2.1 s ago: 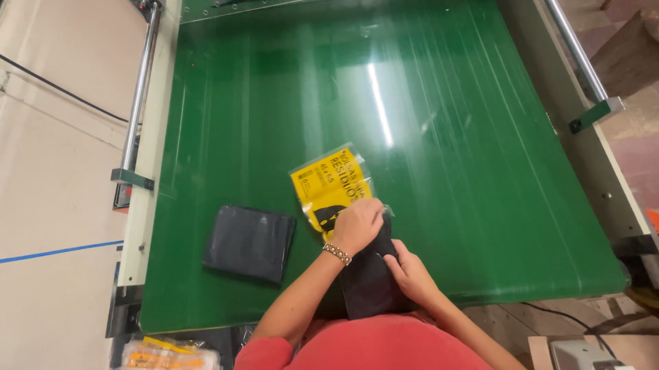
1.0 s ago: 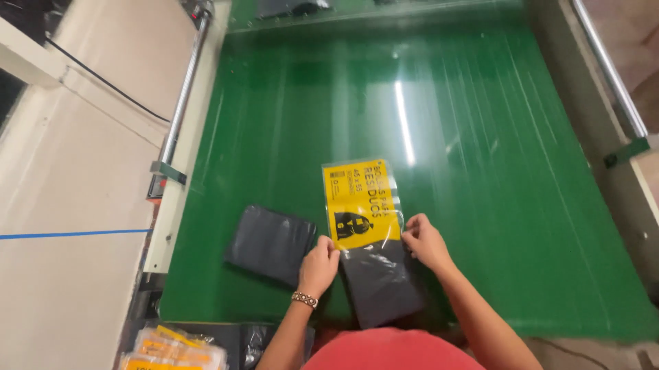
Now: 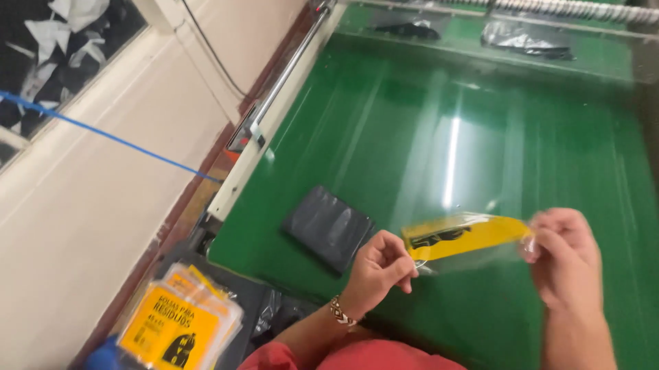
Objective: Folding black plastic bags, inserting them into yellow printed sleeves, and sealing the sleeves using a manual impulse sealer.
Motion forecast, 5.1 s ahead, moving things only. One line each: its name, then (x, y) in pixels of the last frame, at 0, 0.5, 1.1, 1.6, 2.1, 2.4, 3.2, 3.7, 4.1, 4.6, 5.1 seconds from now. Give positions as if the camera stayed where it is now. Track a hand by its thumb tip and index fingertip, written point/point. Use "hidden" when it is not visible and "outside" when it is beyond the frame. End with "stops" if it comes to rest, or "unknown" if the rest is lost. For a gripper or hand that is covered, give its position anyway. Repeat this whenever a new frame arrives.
yellow printed plastic sleeve: (465, 238) (458, 262) (446, 256) stops
folded black plastic bags: (328, 228) (337, 228) (356, 257) (362, 259) (360, 264) (373, 286) (384, 286) (350, 286) (353, 283) (357, 280) (353, 275)
yellow printed plastic sleeve: (170, 331) (170, 331) (161, 328) (162, 328) (104, 265) (235, 206) (329, 202) (329, 204) (325, 203) (338, 200) (337, 203)
left hand: (409, 257)/(400, 253) (321, 207)/(316, 198) (208, 330)/(207, 334) (181, 334)/(186, 342) (109, 272)/(111, 270) (267, 217)/(270, 223) (352, 233)/(348, 237) (367, 234)/(363, 234) (365, 229)/(364, 226) (366, 240)/(364, 237) (310, 248)/(309, 247)
right hand: (533, 236)/(541, 229) (397, 261)/(405, 230) (360, 250)/(366, 246) (365, 254)/(371, 253) (369, 261)/(373, 259) (385, 281)/(388, 269) (404, 288)/(407, 275) (360, 274)/(364, 256) (358, 263)/(364, 241) (369, 259)/(374, 239) (380, 235)/(385, 228)

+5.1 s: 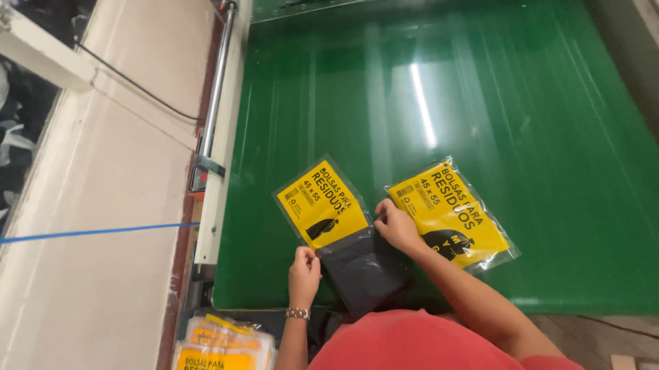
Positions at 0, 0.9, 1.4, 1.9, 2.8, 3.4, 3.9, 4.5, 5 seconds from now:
yellow printed plastic sleeve: (322, 206) (362, 241) (395, 336) outside outside outside outside outside outside
left hand: (313, 259)/(312, 259) (343, 295)/(337, 297) (388, 305)/(391, 301) outside outside outside outside outside outside
right hand: (375, 221)/(378, 212) (406, 221)/(401, 210) (398, 324)/(388, 325) outside outside outside outside outside outside

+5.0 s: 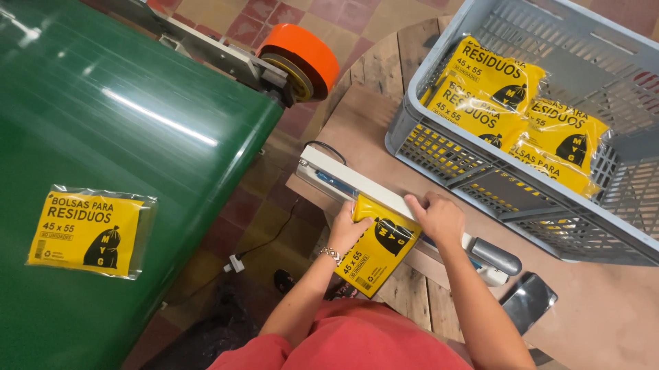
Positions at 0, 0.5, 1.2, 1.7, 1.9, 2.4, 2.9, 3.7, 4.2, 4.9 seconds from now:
yellow printed plastic sleeve: (90, 232) (90, 232) (90, 232) (90, 232) (90, 232) (89, 234) (96, 232) (216, 259) (372, 268) (370, 258)
yellow printed plastic sleeve: (377, 247) (376, 244) (374, 229) (336, 222) (307, 231) (290, 237) (325, 267) (545, 87) (473, 113) (473, 113)
impulse sealer with white lever arm: (408, 209) (407, 210) (413, 204) (428, 207) stops
left hand: (375, 221)/(363, 211) (375, 220)/(363, 212) (368, 224)/(358, 213) (279, 257)/(269, 237) (219, 280)/(213, 259) (118, 222)/(134, 217) (133, 203)/(133, 196) (158, 251)/(166, 248) (345, 238)/(345, 240) (350, 211)/(352, 214)
right hand: (406, 197)/(424, 212) (406, 196)/(423, 212) (415, 184)/(421, 189) (298, 240)/(315, 234) (254, 258)/(270, 253) (244, 276)/(241, 250) (301, 311)/(301, 287) (609, 130)/(637, 107) (389, 280)/(396, 260) (419, 241)/(415, 250)

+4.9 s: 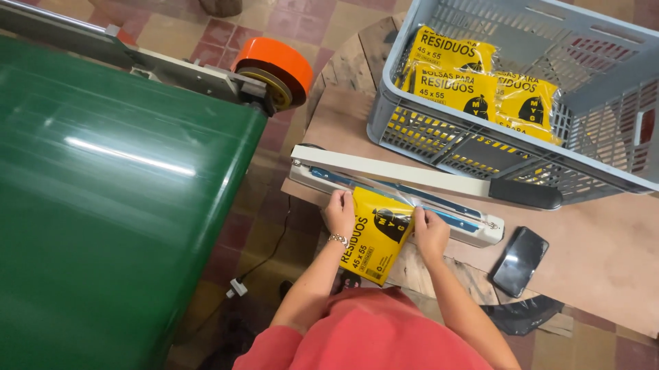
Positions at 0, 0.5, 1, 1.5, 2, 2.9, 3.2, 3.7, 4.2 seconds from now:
yellow printed plastic sleeve: (375, 235) (376, 232) (373, 228) (371, 227) (371, 227) (376, 231) (385, 241) (384, 264) (603, 180)
impulse sealer with white lever arm: (424, 177) (421, 177) (403, 187) (386, 172) (385, 174) (424, 179) (435, 184) stops
left hand: (349, 193)/(351, 196) (349, 190)/(350, 194) (343, 188)/(346, 190) (356, 195)/(351, 198) (366, 206)/(352, 198) (368, 214)/(357, 201) (372, 236)/(361, 219) (375, 261)/(363, 241) (503, 199)/(498, 147)
right hand: (417, 209)/(415, 218) (403, 161)/(414, 163) (400, 173)/(408, 180) (404, 163)/(414, 176) (404, 166)/(410, 178) (402, 166)/(405, 165) (387, 218)/(394, 205) (406, 272)/(421, 257) outside

